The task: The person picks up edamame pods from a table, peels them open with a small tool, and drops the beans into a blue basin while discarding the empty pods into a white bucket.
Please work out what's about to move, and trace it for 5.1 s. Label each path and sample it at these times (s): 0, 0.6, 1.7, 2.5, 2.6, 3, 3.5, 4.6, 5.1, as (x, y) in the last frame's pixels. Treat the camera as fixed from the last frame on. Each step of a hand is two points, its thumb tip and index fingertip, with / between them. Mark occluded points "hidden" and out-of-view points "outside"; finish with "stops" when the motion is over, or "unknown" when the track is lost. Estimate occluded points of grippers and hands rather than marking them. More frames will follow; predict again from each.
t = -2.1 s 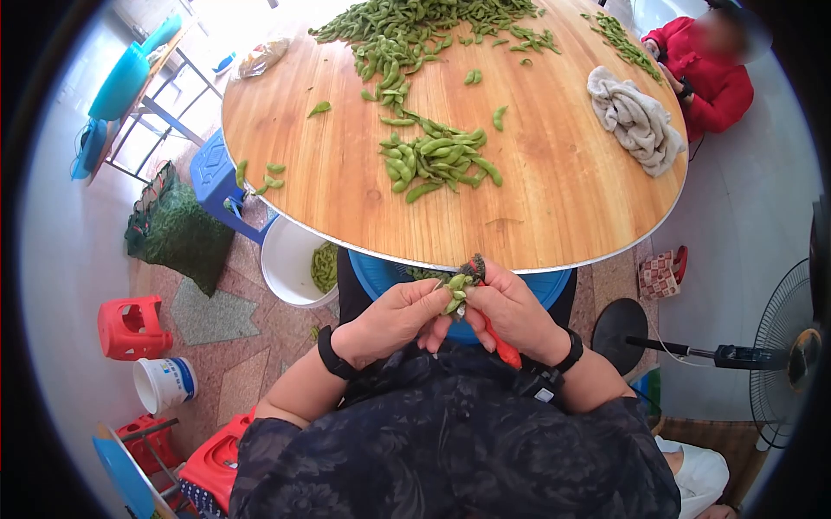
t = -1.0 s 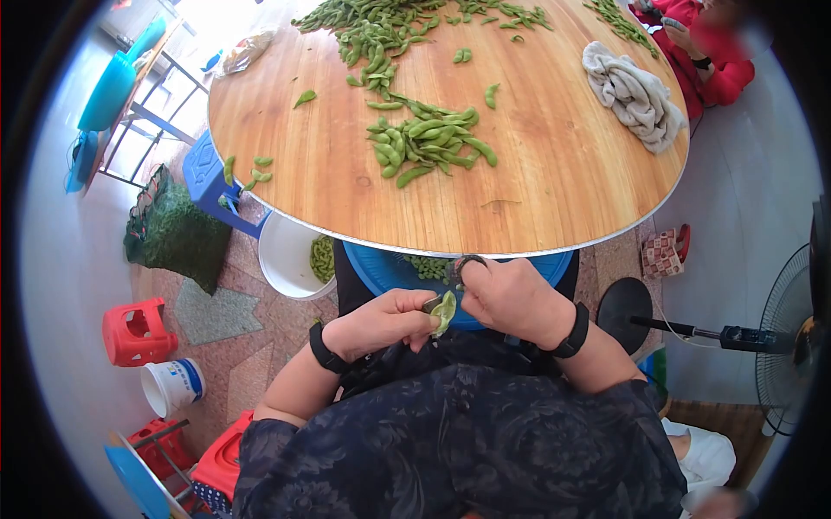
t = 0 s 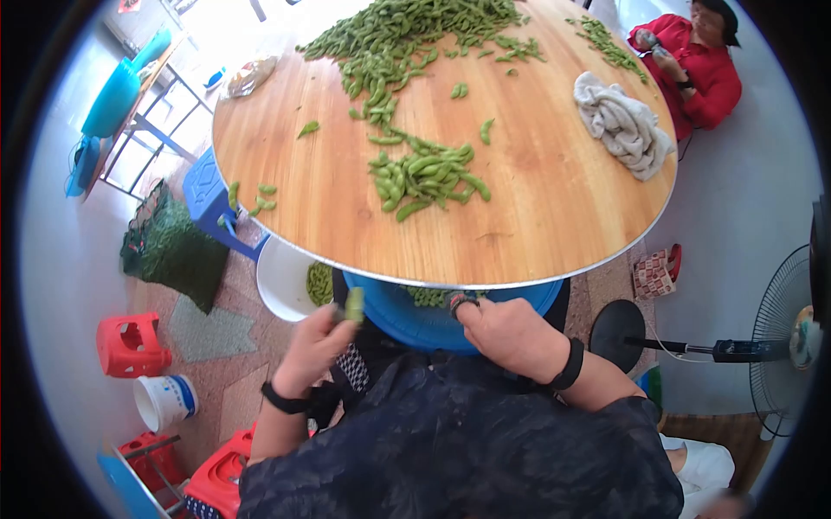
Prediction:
small red-handled peeling tool: hidden hidden (494, 341) (469, 359) (471, 358) (483, 349) (472, 301) (503, 237) (493, 265)
green edamame pod: (478, 186) (485, 184) (452, 310) (432, 315) (434, 310) (438, 307) (435, 306) hidden hidden
left hand: (353, 322)/(347, 333) (348, 293)/(359, 290) (447, 328)/(428, 329) (432, 326)/(410, 335) (435, 319)/(421, 334) (435, 315)/(434, 335) (436, 319)/(429, 332) (277, 297)/(282, 302) (358, 316)/(362, 319)
right hand: (473, 325)/(472, 317) (497, 190)/(499, 173) (477, 314)/(471, 315) (440, 320)/(434, 321) (441, 318)/(436, 317) (452, 312)/(446, 311) (454, 304)/(455, 298) (496, 244)/(502, 237) (492, 136)/(497, 126)

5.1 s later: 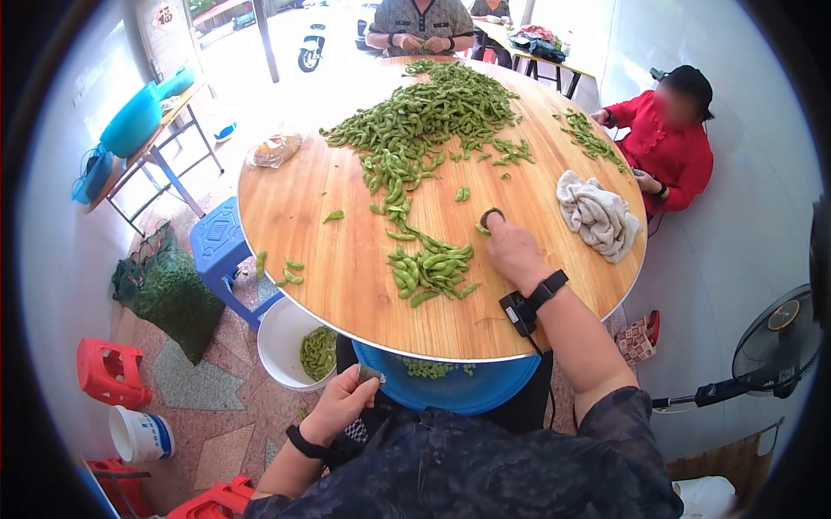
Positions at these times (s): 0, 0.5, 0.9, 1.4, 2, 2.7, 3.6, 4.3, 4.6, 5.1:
small red-handled peeling tool: (491, 341) (483, 366) (489, 399) (479, 414) (476, 417) (459, 378) (481, 379) (458, 326) (446, 297) (440, 317)
green edamame pod: (482, 228) (462, 377) (454, 368) (449, 390) (448, 378) (441, 386) (457, 374) hidden hidden hidden
left hand: (376, 381)/(380, 385) (452, 378)/(461, 392) (449, 379)/(447, 388) (442, 405)/(430, 402) (444, 383)/(434, 389) (440, 390)/(432, 402) (434, 373)/(445, 357) (296, 376)/(291, 359) (369, 368)/(381, 377) (405, 346)/(424, 369)
right hand: (489, 237)/(493, 228) (485, 378)/(472, 361) (471, 374)/(472, 377) (461, 396)/(452, 393) (453, 380)/(446, 382) (450, 382)/(450, 376) (471, 379)/(478, 374) (406, 285)/(406, 273) (436, 297)/(439, 284) (439, 298)/(444, 285)

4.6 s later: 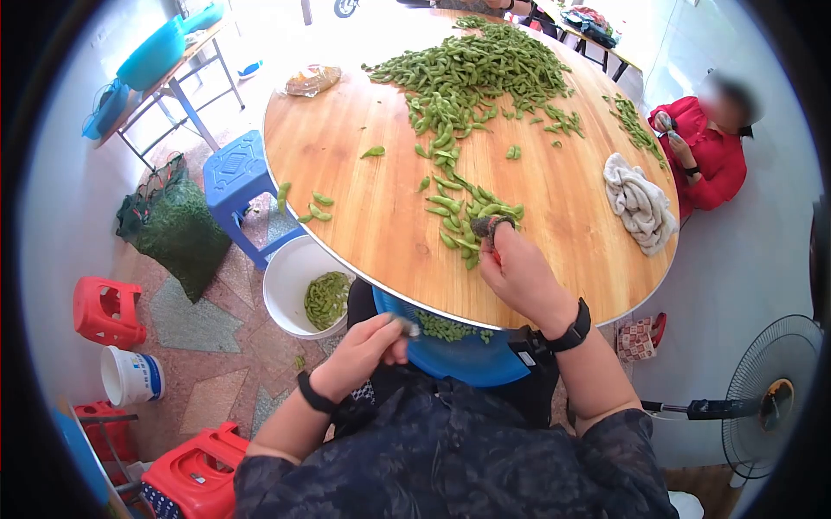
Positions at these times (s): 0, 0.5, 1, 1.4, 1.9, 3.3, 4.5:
small red-handled peeling tool: (496, 257) (489, 278) (481, 301) (521, 339) (513, 376) hidden (544, 300)
green edamame pod: hidden hidden hidden (476, 336) (484, 351) (477, 360) hidden
green edamame pod: (473, 259) (473, 259) (473, 259) (473, 259) (473, 259) (473, 259) (518, 285)
left hand: (398, 325)/(409, 336) (442, 305)/(459, 333) (425, 289)/(459, 331) (472, 348)/(467, 364) (475, 367)/(458, 367) (470, 373)/(457, 374) (431, 375)/(425, 364)
right hand: (485, 254)/(491, 241) (490, 256)/(497, 243) (490, 317)/(484, 306) (516, 336)/(513, 328) (502, 356)/(500, 359) (483, 364)/(494, 350) (523, 275)/(517, 257)

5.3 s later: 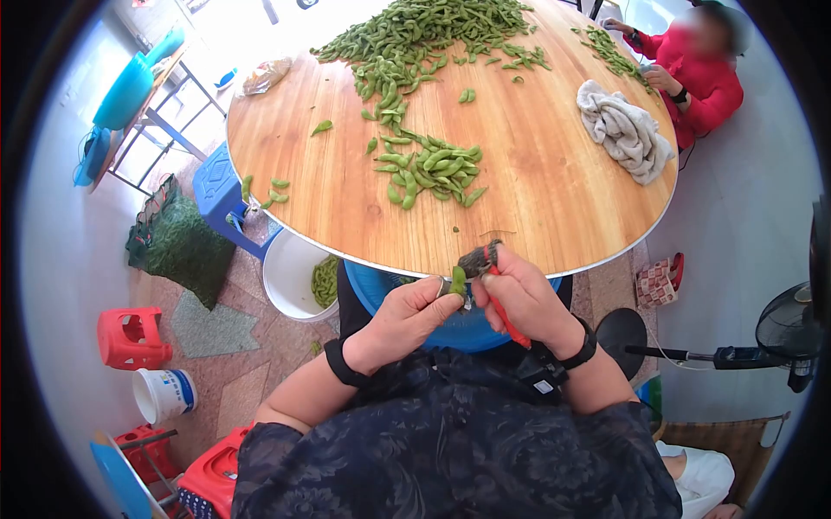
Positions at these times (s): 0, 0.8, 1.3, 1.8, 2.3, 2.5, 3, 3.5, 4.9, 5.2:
small red-handled peeling tool: (504, 311) (501, 333) (486, 348) (465, 309) (450, 311) (454, 306) (462, 290) (472, 273) (478, 344) (482, 342)
green edamame pod: (457, 282) (458, 310) (447, 303) (443, 311) (434, 321) (396, 309) hidden hidden hidden hidden
green edamame pod: (409, 200) (409, 200) (409, 200) (409, 200) (409, 200) (409, 200) (405, 203) (437, 278) (437, 308) (437, 303)
left hand: (454, 299)/(463, 305) (452, 323)/(439, 322) (445, 311)/(428, 321) (433, 321)/(423, 327) (417, 329)/(413, 337) (381, 320)/(379, 333) (325, 306)/(323, 302) (395, 277)/(393, 261) (422, 309)/(424, 329) (439, 326)/(422, 328)
right hand: (488, 276)/(477, 274) (481, 314)/(468, 310) (452, 302)/(448, 307) (450, 316)/(463, 298) (455, 314)/(460, 304) (460, 312)/(465, 308) (402, 205)/(411, 193) (457, 278)/(463, 262) (448, 307)/(433, 310) (445, 300)/(443, 308)

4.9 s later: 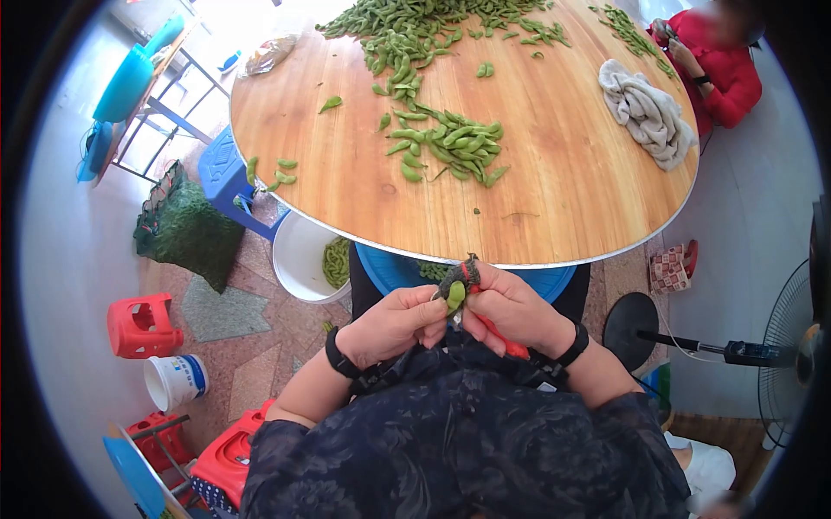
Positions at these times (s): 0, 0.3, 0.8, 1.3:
small red-handled peeling tool: (500, 336) (505, 334) (492, 322) (473, 299)
left hand: (442, 298)/(443, 318) (459, 316)/(441, 318) (457, 307)/(438, 306) (446, 309)/(439, 324)
right hand: (469, 296)/(454, 299) (467, 289)/(464, 297) (466, 293)/(468, 297) (461, 299)/(468, 289)

